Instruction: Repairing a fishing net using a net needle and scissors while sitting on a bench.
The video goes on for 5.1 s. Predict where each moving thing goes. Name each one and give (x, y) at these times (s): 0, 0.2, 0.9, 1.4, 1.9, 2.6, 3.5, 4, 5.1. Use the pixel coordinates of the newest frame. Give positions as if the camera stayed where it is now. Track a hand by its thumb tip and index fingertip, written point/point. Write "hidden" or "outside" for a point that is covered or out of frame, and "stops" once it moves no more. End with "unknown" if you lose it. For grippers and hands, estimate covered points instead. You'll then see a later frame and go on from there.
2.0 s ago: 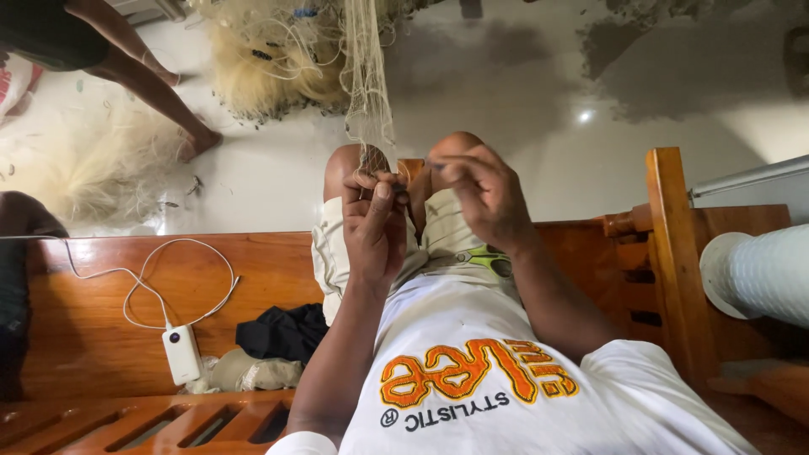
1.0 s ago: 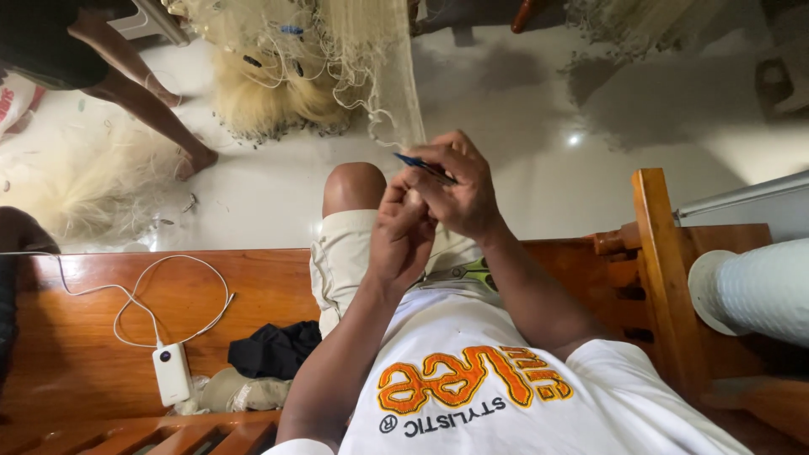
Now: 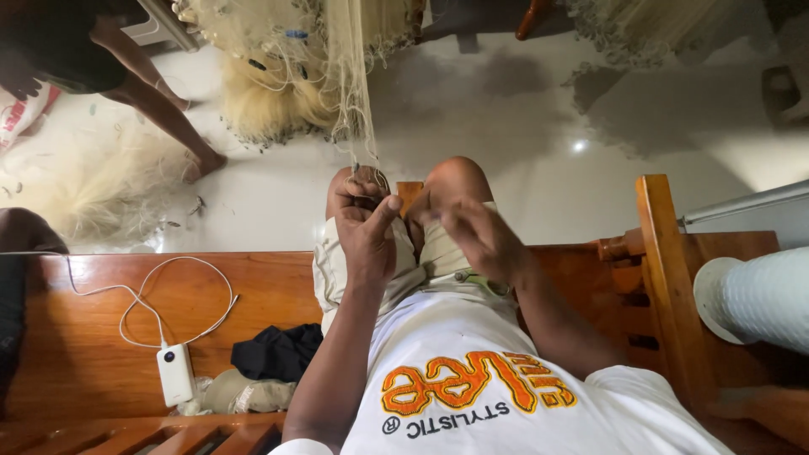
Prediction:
pale fishing net with sinkers: (355, 99) (362, 101) (369, 107) (376, 109) (363, 105) (353, 127) (368, 149) (354, 143) (333, 115)
blue net needle: (428, 190) (429, 193) (413, 193) (407, 194) (426, 175) (454, 236) (426, 309) (470, 281) (377, 185)
left hand: (398, 198)/(361, 191) (407, 206)/(365, 195) (370, 198)/(370, 200) (386, 203)/(375, 208) (373, 197)/(368, 196) (358, 204)/(349, 207) (382, 234)/(369, 235) (368, 233)/(354, 237) (327, 196)/(325, 207)
right hand: (438, 209)/(433, 228) (425, 189)/(417, 183) (404, 190)/(402, 190) (402, 191)/(399, 191) (427, 182)/(413, 168) (438, 239)/(431, 231) (416, 311)/(401, 308) (449, 286)/(436, 288) (372, 182)/(377, 178)

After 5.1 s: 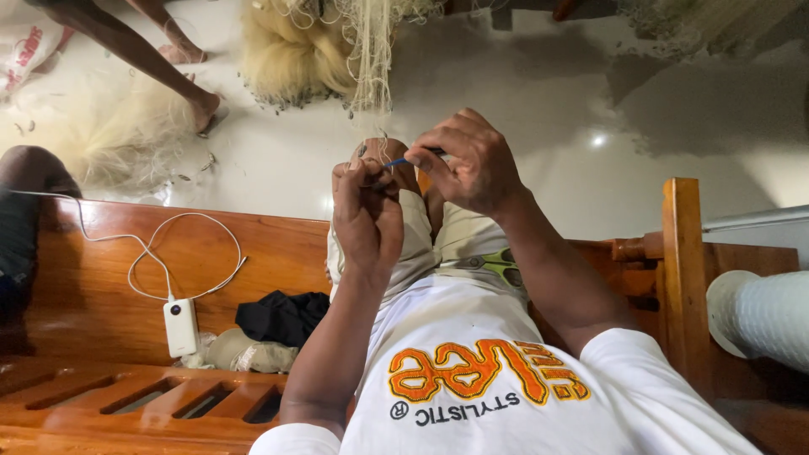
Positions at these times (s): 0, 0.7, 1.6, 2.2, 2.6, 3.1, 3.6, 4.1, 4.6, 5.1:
pale fishing net with sinkers: (373, 78) (383, 74) (391, 85) (402, 84) (391, 80) (380, 82) (383, 90) (385, 90) (395, 88) (398, 80)
blue net needle: (412, 158) (391, 165) (482, 183) (489, 267) (460, 167) (406, 162) (404, 171) (407, 173) (404, 185) (560, 203)
left hand: (357, 165)/(353, 176) (374, 176)/(371, 188) (371, 178)/(371, 189) (404, 169)/(384, 189) (376, 173)/(371, 170) (367, 174)/(359, 167) (372, 176)/(363, 169) (375, 177)/(365, 171) (388, 172)/(377, 166) (391, 160)/(382, 149)
right hand: (408, 155)/(413, 151) (380, 176)/(380, 145) (470, 197)/(473, 181) (456, 268)/(445, 258) (477, 166)/(461, 143) (413, 149)/(416, 149) (413, 154)/(412, 159) (416, 155)/(417, 161) (402, 202)/(399, 166) (522, 226)/(526, 213)

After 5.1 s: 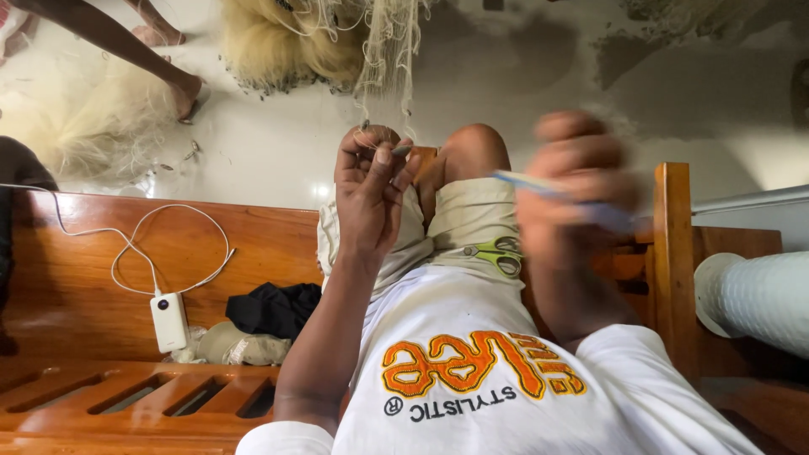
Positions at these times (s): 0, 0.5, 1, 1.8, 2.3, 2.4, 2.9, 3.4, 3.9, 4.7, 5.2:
pale fishing net with sinkers: (388, 66) (384, 64) (385, 67) (383, 66) (379, 69) (379, 72) (391, 75) (388, 71) (386, 70) (397, 105) (406, 104)
blue net needle: (562, 197) (681, 332) (429, 142) (423, 84) (445, 138) (451, 148) hidden hidden hidden (505, 245) (471, 249)
left hand: (382, 150)/(372, 139) (408, 153)/(376, 135) (376, 141)/(372, 144) (380, 141)/(378, 137) (372, 140)/(374, 141) (373, 140)/(375, 140) (387, 141)/(388, 140) (390, 127)/(388, 131) (389, 121)/(384, 127) (396, 175)/(391, 176) (394, 182)/(393, 182)
right hand: (523, 222)/(526, 207) (633, 345)/(648, 299) (441, 142)/(433, 135) (425, 98)/(411, 88) (438, 162)/(441, 151) (434, 159)/(437, 171) (427, 20)/(449, 54) (438, 35)/(463, 46) (439, 35)/(458, 40) (459, 245)/(446, 242) (468, 278)/(440, 246)

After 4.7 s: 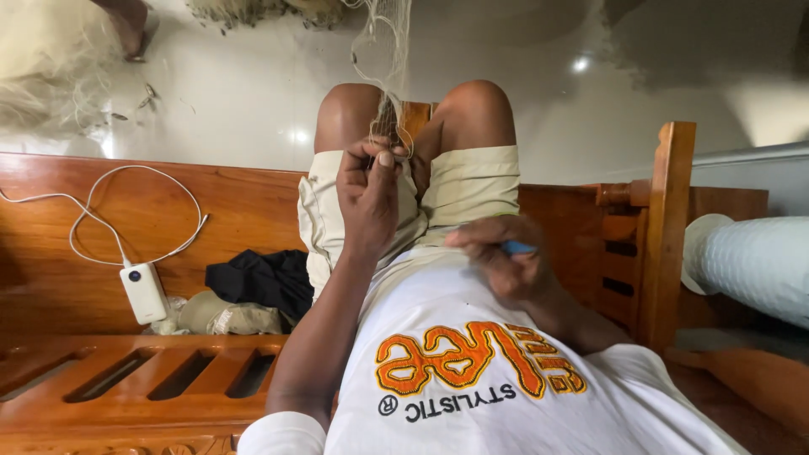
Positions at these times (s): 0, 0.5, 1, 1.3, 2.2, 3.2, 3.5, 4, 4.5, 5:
pale fishing net with sinkers: (387, 63) (399, 64) (403, 56) (411, 50) (412, 46) (414, 80) (411, 80) (411, 79) (409, 70) (408, 63)
blue net needle: (516, 248) (479, 261) (423, 149) (423, 148) (509, 269) (469, 235) (474, 295) (481, 341) (639, 213) (610, 242)
left hand: (386, 152)/(380, 152) (385, 164)/(384, 162) (371, 155)/(382, 157) (375, 144)/(399, 152) (400, 153)/(405, 149) (420, 184)/(408, 175) (418, 179)/(407, 171) (414, 172)/(403, 164) (421, 155)/(410, 148) (407, 144)/(389, 148)
right hand: (463, 245)/(447, 241) (477, 301)/(442, 252) (439, 138)/(434, 134) (440, 136)/(436, 136) (495, 282)/(477, 256) (448, 239)/(443, 226) (455, 301)/(440, 296) (463, 344)/(442, 340) (590, 205)/(551, 203) (565, 240)/(533, 238)

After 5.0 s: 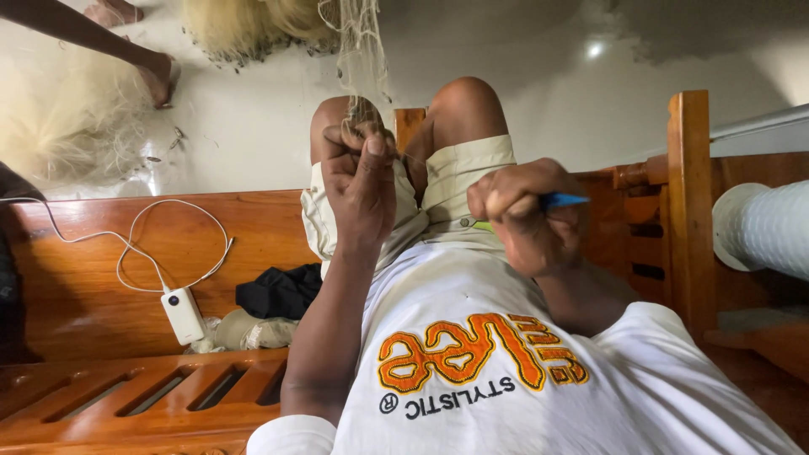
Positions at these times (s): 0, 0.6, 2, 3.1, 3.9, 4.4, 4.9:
pale fishing net with sinkers: (363, 63) (357, 48) outside (311, 35) (327, 53) (325, 57) (318, 61)
blue net needle: (559, 200) (405, 124) (573, 126) (454, 192) (494, 139) (482, 145) (476, 147)
left hand: (373, 138)/(358, 144) (355, 144)/(354, 133) (339, 127)/(324, 130) (359, 153)/(320, 153) (346, 168)/(335, 159) (337, 166)/(328, 154) (335, 164)/(323, 156)
right hand: (513, 202)/(491, 208) (411, 120)/(398, 114) (582, 113)/(568, 109) (429, 205)/(418, 207) (454, 150)/(446, 147) (446, 152)/(439, 151) (443, 149)/(433, 149)

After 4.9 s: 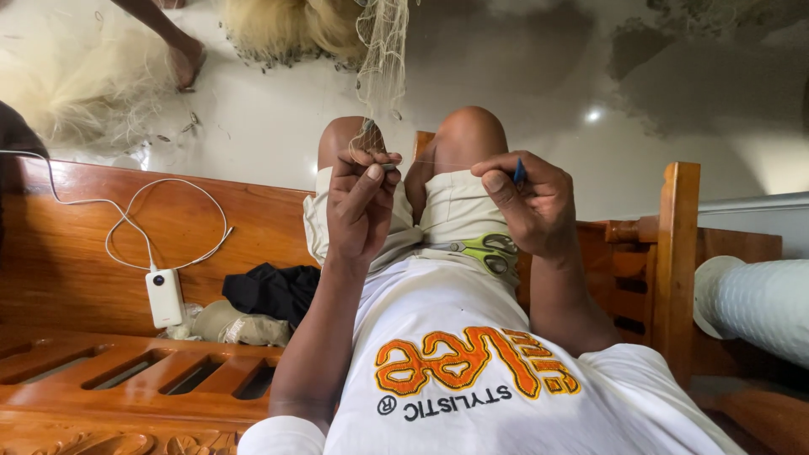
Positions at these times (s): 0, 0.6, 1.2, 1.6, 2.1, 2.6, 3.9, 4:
pale fishing net with sinkers: (383, 73) (388, 73) (385, 72) (408, 67) (422, 67) (421, 67) (405, 60) (400, 58)
blue net needle: (518, 173) (505, 181) (538, 199) hidden hidden hidden (582, 188) (551, 189)
green-handled scissors: (475, 249) (475, 249) (475, 249) (463, 240) (469, 239) (471, 237) (553, 169) (518, 178)
left hand: (377, 168)/(366, 159) (375, 171)/(365, 163) (381, 171)/(369, 167) (412, 159)/(402, 155) (425, 151)/(414, 147) (424, 155)/(413, 150) (391, 162)/(376, 155) (386, 162)/(372, 156)
right hand: (488, 170)/(477, 169) (474, 180)/(464, 180) (513, 205)/(508, 180) (475, 261)/(484, 256) (482, 250)/(484, 244) (490, 244)/(484, 234) (533, 168)/(556, 136) (495, 188)/(520, 142)

